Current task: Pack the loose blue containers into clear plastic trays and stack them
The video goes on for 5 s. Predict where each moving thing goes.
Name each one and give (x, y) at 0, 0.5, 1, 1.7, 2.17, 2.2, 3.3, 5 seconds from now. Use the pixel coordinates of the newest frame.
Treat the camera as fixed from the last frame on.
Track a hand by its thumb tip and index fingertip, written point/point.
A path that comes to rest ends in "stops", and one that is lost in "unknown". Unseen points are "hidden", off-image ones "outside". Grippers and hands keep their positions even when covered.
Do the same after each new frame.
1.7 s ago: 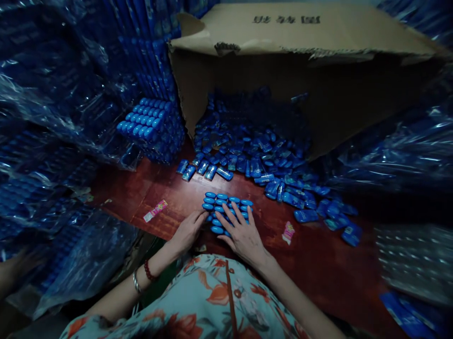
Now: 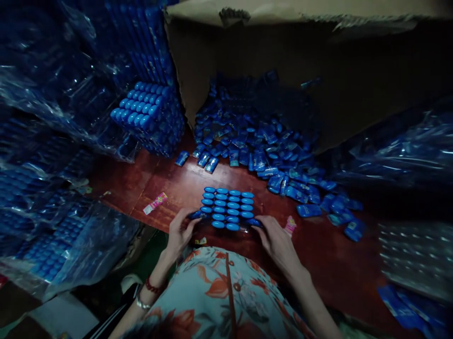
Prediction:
small blue container: (196, 215) (216, 223) (216, 220) (216, 220) (216, 220) (216, 220) (216, 220) hidden
small blue container: (253, 222) (231, 227) (230, 223) (230, 223) (230, 223) (230, 223) (230, 223) hidden
small blue container: (182, 158) (182, 158) (181, 159) (181, 196) (191, 214) (191, 214) (200, 222) hidden
small blue container: hidden hidden hidden (277, 205) (248, 231) (248, 231) (255, 235) hidden
left hand: (196, 219)/(197, 213) (204, 218)/(214, 214) (184, 176)/(182, 165) (186, 199)/(185, 193) (192, 213)/(186, 207) (191, 213)/(186, 206) (194, 226)/(205, 220) (202, 215)/(199, 197)
right hand: (258, 228)/(252, 220) (250, 227)/(240, 228) (264, 205)/(263, 195) (270, 207)/(274, 201) (256, 227)/(256, 221) (256, 227)/(256, 221) (260, 233)/(262, 231) (244, 227)/(251, 210)

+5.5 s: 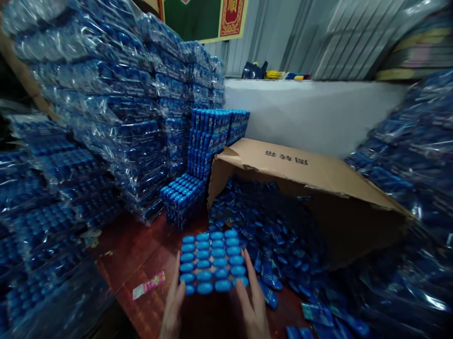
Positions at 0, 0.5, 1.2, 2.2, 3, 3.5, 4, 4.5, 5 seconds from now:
clear tray packed with blue containers: (212, 262) (178, 176) (182, 175) stops
clear plastic tray: hidden hidden hidden hidden (240, 251) (192, 268) (191, 287) outside outside
left hand: (187, 275)/(181, 249) (175, 191)/(159, 182) (227, 215)/(230, 207) (242, 244)/(243, 238) (237, 284)/(232, 262) outside (194, 320)/(196, 298) outside/(213, 328) outside
right hand: (239, 279)/(245, 252) (193, 172)/(194, 164) (250, 205)/(249, 201) (290, 243)/(288, 235) (257, 283)/(251, 256) (217, 306)/(209, 289) outside/(222, 312) (243, 305)/(243, 294) (254, 300)/(259, 281)

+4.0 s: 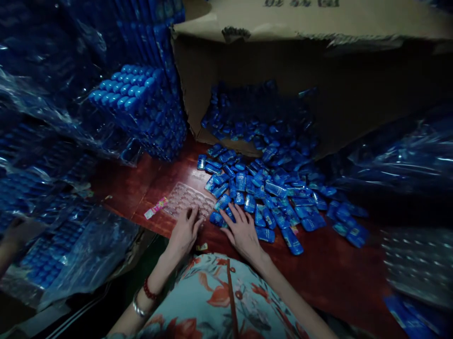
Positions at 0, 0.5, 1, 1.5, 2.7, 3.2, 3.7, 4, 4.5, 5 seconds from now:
clear plastic tray: (190, 202) (204, 230) (228, 229) (231, 226) (236, 231) stops
small blue container: hidden hidden hidden hidden (225, 204) (231, 213) (235, 214) (231, 210) stops
small blue container: hidden hidden (259, 194) (251, 214) (256, 211) (246, 215) (251, 216) (246, 212) stops
small blue container: hidden hidden hidden hidden hidden hidden hidden (228, 187) (209, 198) (222, 220)
small blue container: hidden hidden hidden hidden hidden hidden hidden (271, 210) (258, 230) (242, 224)
left hand: (199, 220)/(198, 207) (212, 241)/(215, 219) (237, 244)/(241, 221) (238, 246)/(239, 221) (217, 207)/(216, 199) (218, 215)/(226, 216) (227, 217)/(234, 202) (229, 189)/(226, 184) (211, 198)/(209, 191) (217, 224)/(224, 218)
right hand: (224, 228)/(220, 210) (237, 201)/(236, 195) (246, 197)/(250, 183) (256, 228)/(239, 210) (249, 222)/(246, 213) (247, 220)/(237, 211) (245, 216)/(243, 205) (265, 213)/(270, 210) (257, 236)/(251, 227) (246, 231)/(235, 223)

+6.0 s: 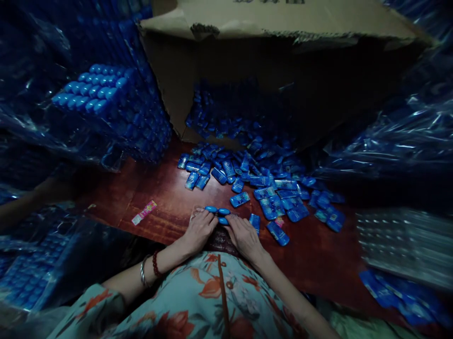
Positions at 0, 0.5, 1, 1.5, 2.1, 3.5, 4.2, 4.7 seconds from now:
small blue container: (224, 220) (225, 210) stops
small blue container: (202, 182) (192, 179) (180, 199) (203, 220) (209, 216) (213, 210) stops
small blue container: (239, 200) (234, 193) (251, 218) (231, 225) (222, 217) (225, 213) stops
small blue container: hidden hidden hidden hidden (204, 182) (200, 217) (210, 216) (209, 217)
left hand: (214, 222)/(219, 219) (193, 181)/(191, 173) (185, 201)/(180, 195) (201, 225)/(204, 219) (210, 219)/(217, 219) (198, 219)/(196, 214) (204, 220)/(212, 214) (200, 220)/(208, 215)
right hand: (227, 226)/(223, 216) (244, 199)/(230, 190) (253, 218)/(251, 209) (237, 231)/(226, 223) (225, 224)/(215, 218) (233, 226)/(231, 219) (233, 226)/(224, 222) (231, 223)/(219, 216)

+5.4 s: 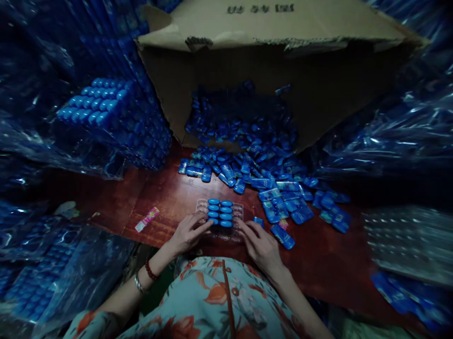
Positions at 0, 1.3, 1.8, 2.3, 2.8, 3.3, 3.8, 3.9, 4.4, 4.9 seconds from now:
small blue container: hidden (202, 230) (213, 228) (218, 224) stops
small blue container: (258, 223) (225, 232) (226, 231) (232, 226) stops
small blue container: hidden (208, 175) (208, 175) (208, 175) (207, 176) (196, 227) (216, 229) (217, 231) (214, 229) (214, 229)
small blue container: (282, 236) (282, 236) (282, 236) (282, 236) (271, 238) (244, 232) (234, 233) (231, 234) (227, 234) (227, 234)
left hand: (203, 226)/(212, 219) (198, 234)/(199, 228) (212, 232)/(219, 230) (194, 192)/(196, 191) (210, 182)/(210, 172) (195, 226)/(195, 217) (208, 235)/(221, 227) (211, 238)/(225, 229) (206, 229)/(213, 218) (259, 200)/(274, 197)
right hand: (244, 233)/(237, 220) (235, 238)/(224, 233) (229, 234)/(220, 225) (283, 245)/(284, 230) (271, 242)/(273, 232) (251, 238)/(244, 226) (245, 239)/(232, 232) (243, 240)/(229, 233) (243, 234)/(240, 219) (271, 224)/(271, 214)

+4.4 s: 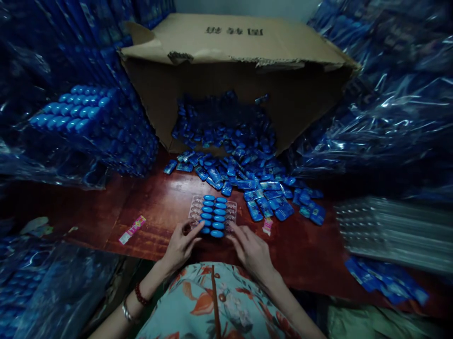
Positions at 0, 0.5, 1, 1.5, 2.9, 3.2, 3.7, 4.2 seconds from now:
small blue container: hidden (256, 191) (250, 191) (185, 192) (196, 201) stops
small blue container: hidden (256, 216) (258, 219) (232, 201) (231, 205) stops
small blue container: hidden hidden hidden hidden (201, 175) (193, 184) (175, 209) (192, 208)
small blue container: hidden hidden hidden hidden (244, 181) (261, 209) (234, 215) (231, 212)
left hand: (196, 234)/(202, 222) (245, 201)/(258, 197) (246, 195)/(262, 191) (186, 191)/(187, 191) (207, 182)/(209, 168) (194, 187)/(194, 181) (169, 212)/(170, 206) (190, 211)/(198, 204)
right hand: (231, 235)/(228, 220) (257, 223)/(257, 214) (259, 221)/(259, 216) (238, 205)/(229, 197) (246, 191)/(239, 181) (261, 211)/(261, 203) (244, 221)/(232, 211) (238, 216)/(228, 214)

